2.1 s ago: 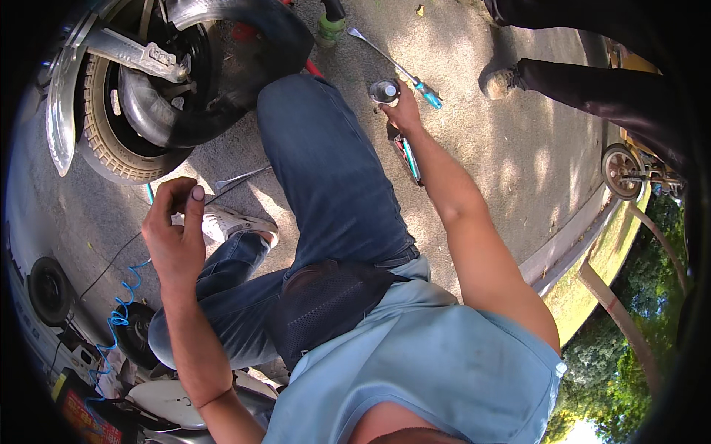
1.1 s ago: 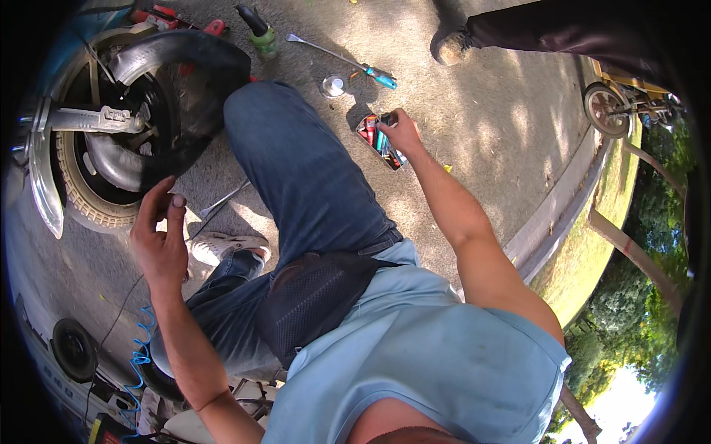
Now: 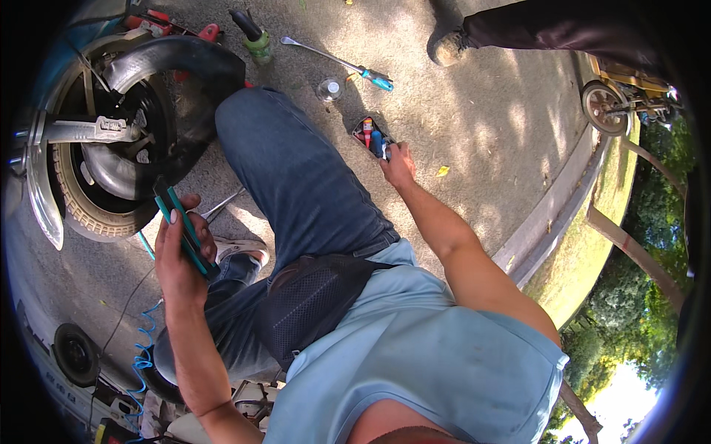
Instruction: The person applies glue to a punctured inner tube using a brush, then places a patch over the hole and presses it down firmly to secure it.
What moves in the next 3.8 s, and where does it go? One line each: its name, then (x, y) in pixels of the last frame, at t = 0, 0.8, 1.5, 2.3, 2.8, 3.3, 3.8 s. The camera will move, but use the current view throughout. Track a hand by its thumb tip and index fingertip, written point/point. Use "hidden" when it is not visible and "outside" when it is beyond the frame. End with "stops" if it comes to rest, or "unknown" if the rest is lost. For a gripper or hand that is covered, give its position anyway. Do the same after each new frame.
teal and black hand tool: (184, 228) (191, 235) (194, 232) (194, 229) (194, 228) (194, 247) (189, 232)
left hand: (175, 210)/(193, 199) (188, 217)/(200, 207) (211, 216)/(218, 204) (221, 223)/(227, 212) (222, 224)/(228, 213) (190, 219)/(214, 205) (191, 211)/(200, 194)
right hand: (383, 160)/(390, 148) (398, 154)/(387, 142) (393, 143)/(390, 136) (390, 138)/(393, 140) (388, 138)/(391, 132) (349, 112)/(343, 111) (227, 256)/(243, 252)

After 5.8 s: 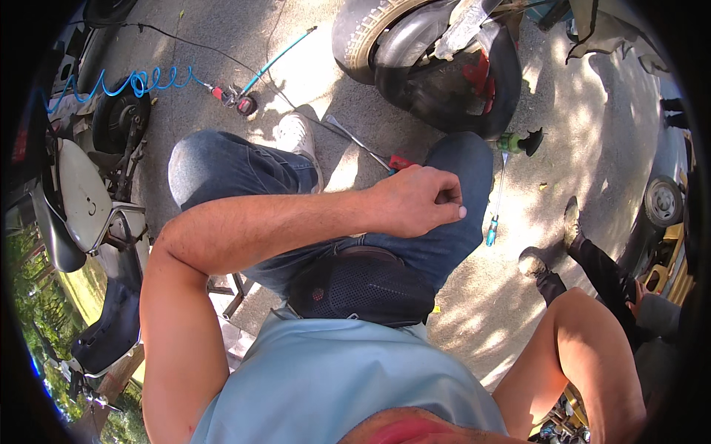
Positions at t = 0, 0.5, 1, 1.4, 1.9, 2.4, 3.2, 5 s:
black rubber inner tube: (450, 83) (450, 83) (450, 83) (450, 83) (497, 108) (489, 124) (447, 119) (443, 118)
left hand: (463, 214)/(449, 209) (458, 218)/(445, 213) (458, 215)/(441, 217) (437, 210)/(435, 206) (447, 213)/(444, 206) (450, 143)/(475, 118) (431, 133)/(427, 113) (420, 138)/(416, 117)

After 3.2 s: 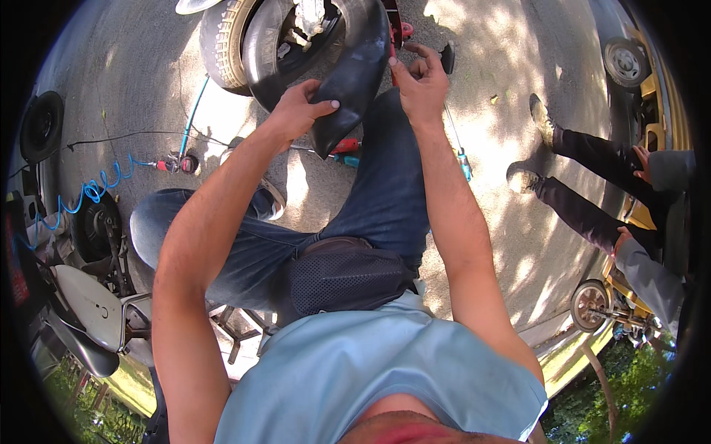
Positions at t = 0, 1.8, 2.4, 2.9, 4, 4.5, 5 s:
black rubber inner tube: (349, 83) (348, 84) (353, 80) (356, 76) (349, 55) (371, 59) (364, 62)
left hand: (336, 105)/(327, 89) (332, 115)/(322, 98) (335, 113)/(322, 96) (340, 103)/(329, 95) (320, 36)/(327, 51) (343, 23)/(376, 54) (338, 31)/(370, 55)
right hand: (390, 62)/(402, 50) (375, 65)/(377, 49) (408, 80)/(409, 82) (366, 91)/(370, 97) (352, 95)/(352, 91) (404, 82)/(387, 58) (410, 57)/(407, 41)

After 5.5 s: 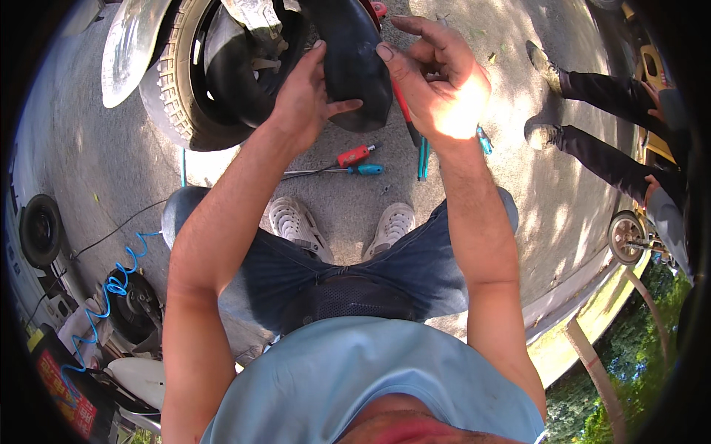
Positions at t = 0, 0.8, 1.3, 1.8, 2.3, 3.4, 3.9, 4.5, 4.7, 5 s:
black rubber inner tube: (353, 67) (362, 58) (362, 63) (367, 64) (361, 57) (360, 56) (360, 52) (364, 52) (353, 46) (364, 51)
left hand: (317, 45)/(354, 56) (335, 44)/(357, 51) (336, 46)/(357, 52) (337, 46)/(358, 52) (337, 49)/(355, 54) (336, 49)/(352, 55) (333, 50)/(351, 55) (340, 48)/(355, 51) (326, 40)/(363, 49) (319, 40)/(365, 54)
right hand: (384, 54)/(402, 23) (563, 70)/(586, 57) (521, 40)/(533, 18) (529, 26)/(554, 1) (462, 33)/(474, 8) (544, 57)/(606, 32) (585, 83)/(657, 91) (471, 103)/(457, 2) (403, 43)/outside (418, 151)/(402, 88)

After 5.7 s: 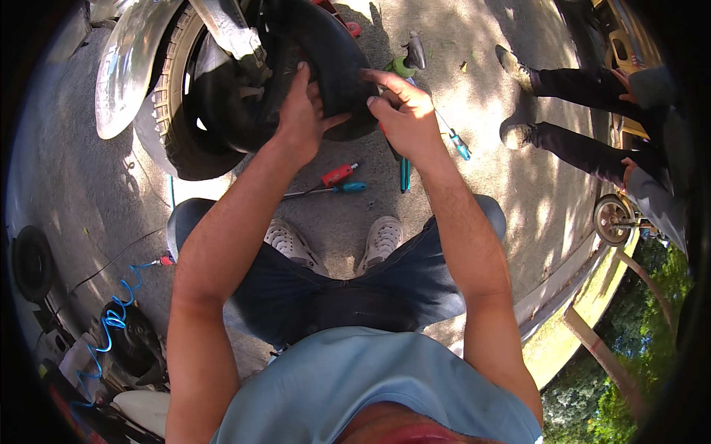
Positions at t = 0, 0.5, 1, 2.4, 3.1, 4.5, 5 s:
black rubber inner tube: (337, 72) (333, 75) (336, 78) (353, 73) (370, 71) (356, 73) (350, 69)
left hand: (300, 66)/(341, 79) (301, 68)/(338, 79) (299, 69)/(341, 78) (327, 90)/(325, 97) (359, 97)/(367, 105) (316, 67)/(331, 70) (343, 84)/(355, 83)
right hand: (376, 106)/(365, 79) (362, 87)/(351, 63) (369, 107)/(360, 89) (388, 112)/(372, 70) (418, 78)/(416, 58) (468, 242)/(468, 231) (404, 81)/(384, 61)

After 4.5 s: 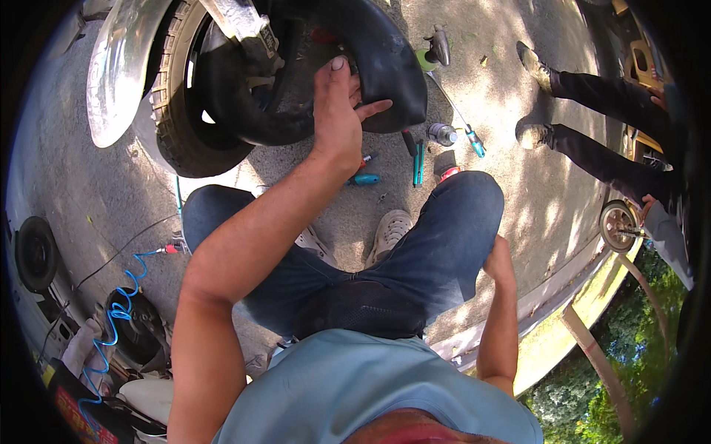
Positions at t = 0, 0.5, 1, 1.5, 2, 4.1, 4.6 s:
round tire patch on clear film: hidden (431, 99) (402, 106) (411, 89) (399, 87) (447, 83) (407, 96)
foil patch backing: hidden hidden (399, 106) (410, 88) (397, 86) (395, 132) hidden
left hand: (339, 61)/(355, 62) (369, 83)/(382, 81) (379, 93)/(388, 91) (387, 97)/(385, 88) (388, 110)/(392, 92) (384, 131)/(379, 122) (381, 110)/(388, 103)
right hand: (479, 245)/(481, 233) (438, 88)/(417, 62) (414, 105)/(427, 88) (421, 103)/(429, 92) (405, 109)/(415, 98) (490, 78)/(466, 73) (434, 87)/(420, 84)

